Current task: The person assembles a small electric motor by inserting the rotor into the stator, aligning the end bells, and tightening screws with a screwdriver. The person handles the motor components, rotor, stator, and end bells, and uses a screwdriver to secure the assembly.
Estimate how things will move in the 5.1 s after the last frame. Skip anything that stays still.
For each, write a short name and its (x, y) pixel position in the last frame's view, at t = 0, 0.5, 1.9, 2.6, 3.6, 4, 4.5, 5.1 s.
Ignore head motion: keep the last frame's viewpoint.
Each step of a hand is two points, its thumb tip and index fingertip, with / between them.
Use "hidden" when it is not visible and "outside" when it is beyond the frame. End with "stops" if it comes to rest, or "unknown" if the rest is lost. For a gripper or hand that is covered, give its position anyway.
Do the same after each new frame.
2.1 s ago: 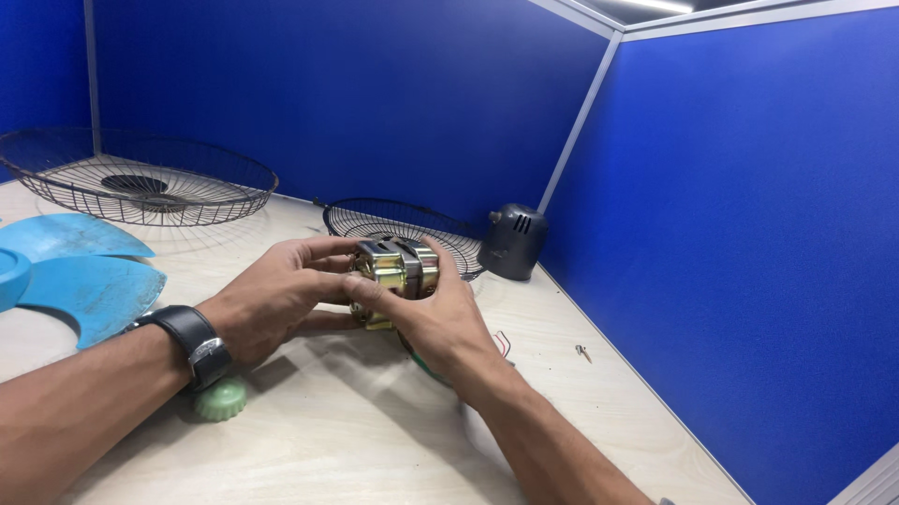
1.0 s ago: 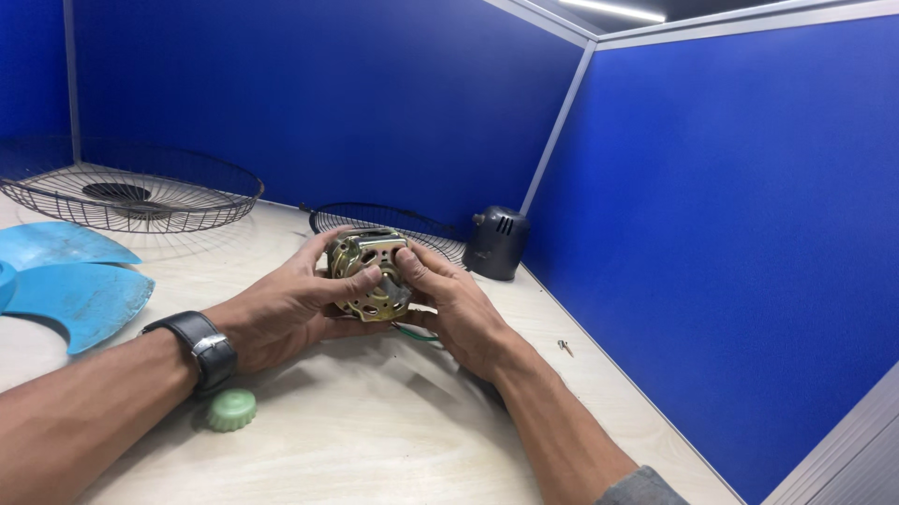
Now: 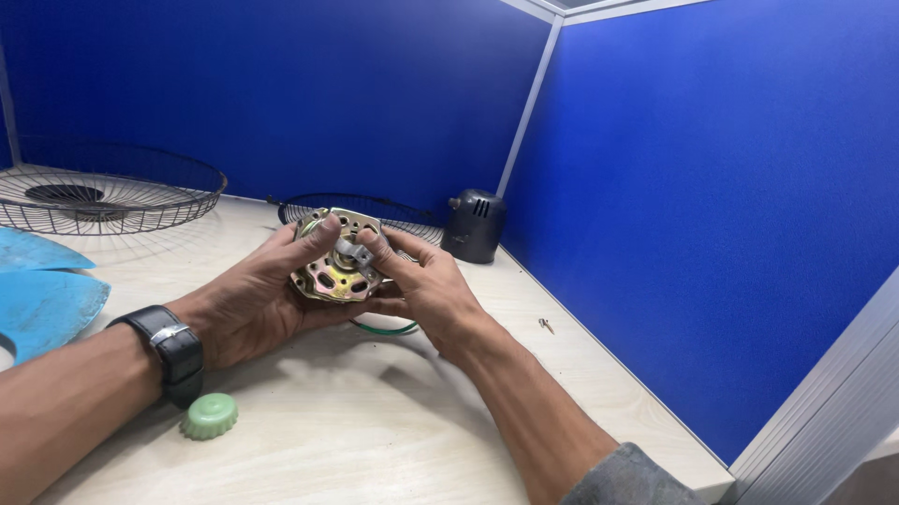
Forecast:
brass-colored electric motor: (339, 257) (361, 269) (354, 276) (348, 274) (343, 284) stops
small metal screw: hidden hidden (452, 264) (404, 236) hidden hidden hidden hidden
left hand: (333, 222)/(346, 230) (374, 245)/(351, 235) (341, 233)/(367, 248) (345, 256)/(363, 243) (365, 302)/(355, 241) (359, 293)/(357, 243) (367, 309)/(371, 253) (360, 300)/(358, 246)
right hand: (367, 238)/(359, 236) (435, 244)/(422, 251) (461, 272)/(462, 278) (423, 225)/(412, 224) (378, 272)/(377, 259) (382, 273)/(383, 263) (383, 277)/(383, 268) (389, 277)/(388, 269)

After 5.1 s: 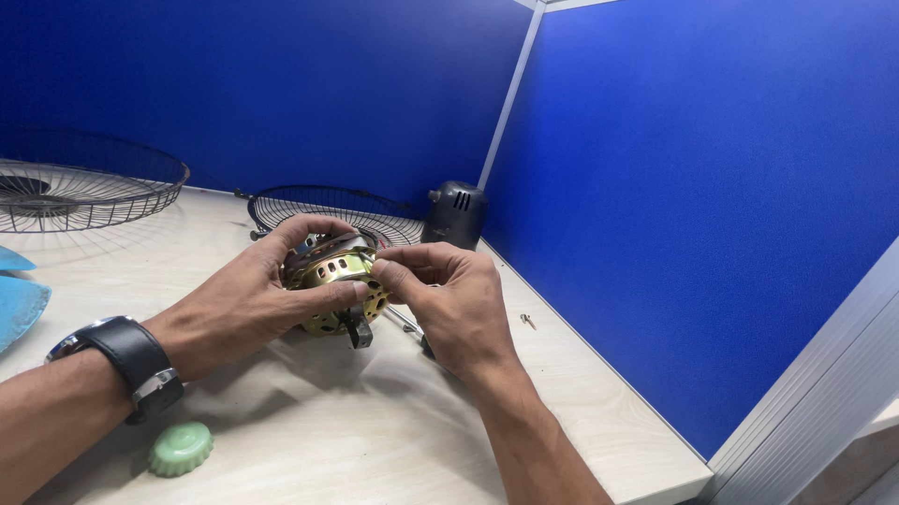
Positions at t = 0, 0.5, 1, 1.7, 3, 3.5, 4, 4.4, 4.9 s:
brass-colored electric motor: (336, 282) (338, 284) (331, 285) (305, 271) (251, 220) (246, 212) (263, 247) (285, 263) (282, 263)
black-handled screwdriver: (427, 344) (427, 344) (427, 344) (427, 344) (496, 343) (476, 362) (452, 323) (393, 305) (401, 315)
left hand: (351, 295)/(347, 240) (356, 302)/(359, 246) (360, 299)/(348, 246) (339, 288)/(336, 243) (265, 223)/(229, 159) (259, 200)/(221, 143) (270, 211)/(260, 190) (294, 226)/(289, 212) (282, 230)/(283, 215)
right hand: (381, 271)/(379, 262) (376, 266)/(393, 256) (362, 269)/(365, 273) (513, 288)/(513, 279) (474, 320)/(488, 318) (437, 348)/(456, 330) (429, 336)/(436, 333) (360, 310)/(368, 295) (366, 328)/(380, 304)

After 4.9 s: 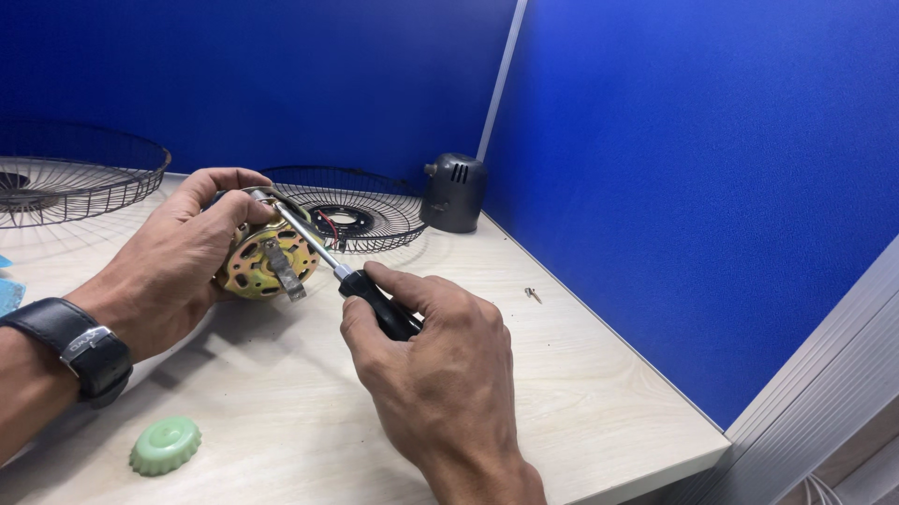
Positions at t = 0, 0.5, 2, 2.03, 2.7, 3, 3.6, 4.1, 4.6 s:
brass-colored electric motor: (264, 247) (270, 249) (269, 244) (270, 244) (259, 239) (261, 240) (260, 240) (243, 232) (173, 179)
black-handled screwdriver: (355, 285) (349, 283) (357, 307) (358, 307) (327, 294) (329, 298) (330, 307) (348, 304) (295, 364)
left hand: (260, 211)/(262, 195) (251, 204)/(267, 197) (292, 211)/(272, 198) (294, 210)/(273, 199) (287, 197)/(272, 197) (285, 199)/(270, 200) (283, 201)/(271, 199) (258, 191)/(244, 183) (152, 116)/(137, 115)
right hand: (352, 310)/(369, 284) (354, 315)/(367, 313) (338, 328)/(378, 313) (342, 327)/(378, 315) (344, 307)/(365, 320) (342, 312)/(368, 316) (346, 309)/(370, 339) (351, 322)/(369, 335) (247, 389)/(285, 313)

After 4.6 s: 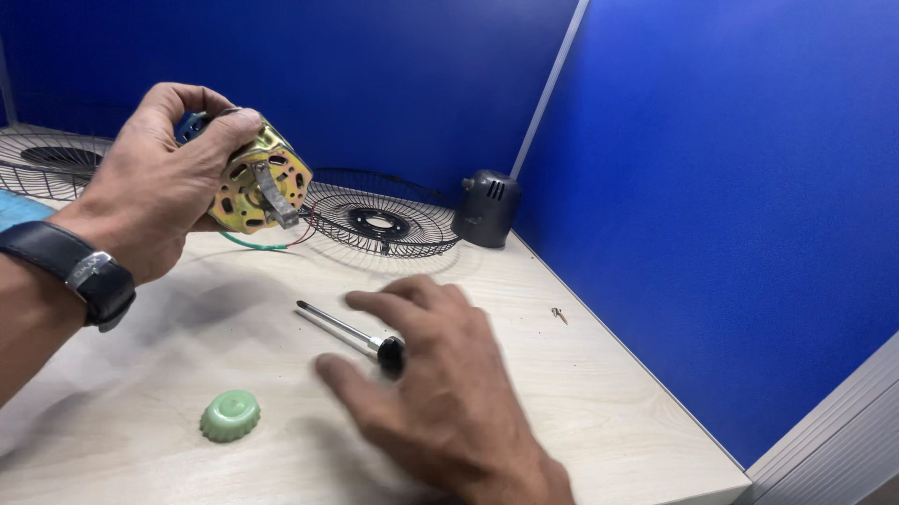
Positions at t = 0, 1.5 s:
brass-colored electric motor: (253, 174) (237, 159)
left hand: (246, 116)/(227, 113) (222, 86)/(225, 89)
right hand: (314, 375)/(347, 307) (134, 251)/(175, 299)

